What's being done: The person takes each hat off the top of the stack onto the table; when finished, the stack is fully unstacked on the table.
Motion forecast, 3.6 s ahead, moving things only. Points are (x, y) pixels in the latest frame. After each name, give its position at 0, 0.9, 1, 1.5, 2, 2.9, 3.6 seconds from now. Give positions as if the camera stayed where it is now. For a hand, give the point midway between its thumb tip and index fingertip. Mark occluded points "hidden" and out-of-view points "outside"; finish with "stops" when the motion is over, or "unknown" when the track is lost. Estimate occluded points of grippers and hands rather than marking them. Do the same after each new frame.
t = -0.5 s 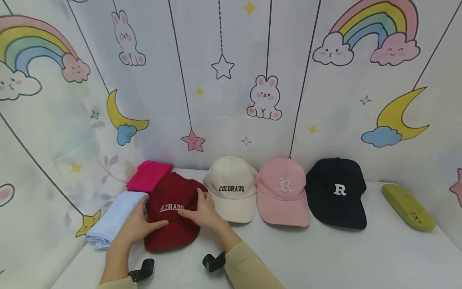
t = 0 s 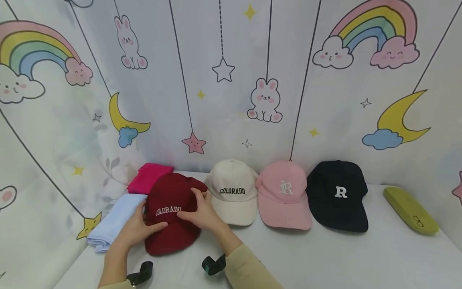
dark red Colorado baseball cap: (172, 213) (173, 199) (173, 198) (176, 195) (180, 192) (187, 189) (188, 188)
left hand: (157, 212) (157, 198) (157, 197) (163, 193) (167, 193) (174, 190) (173, 189)
right hand: (186, 200) (191, 195) (191, 194) (195, 190) (198, 191) (205, 189) (208, 192)

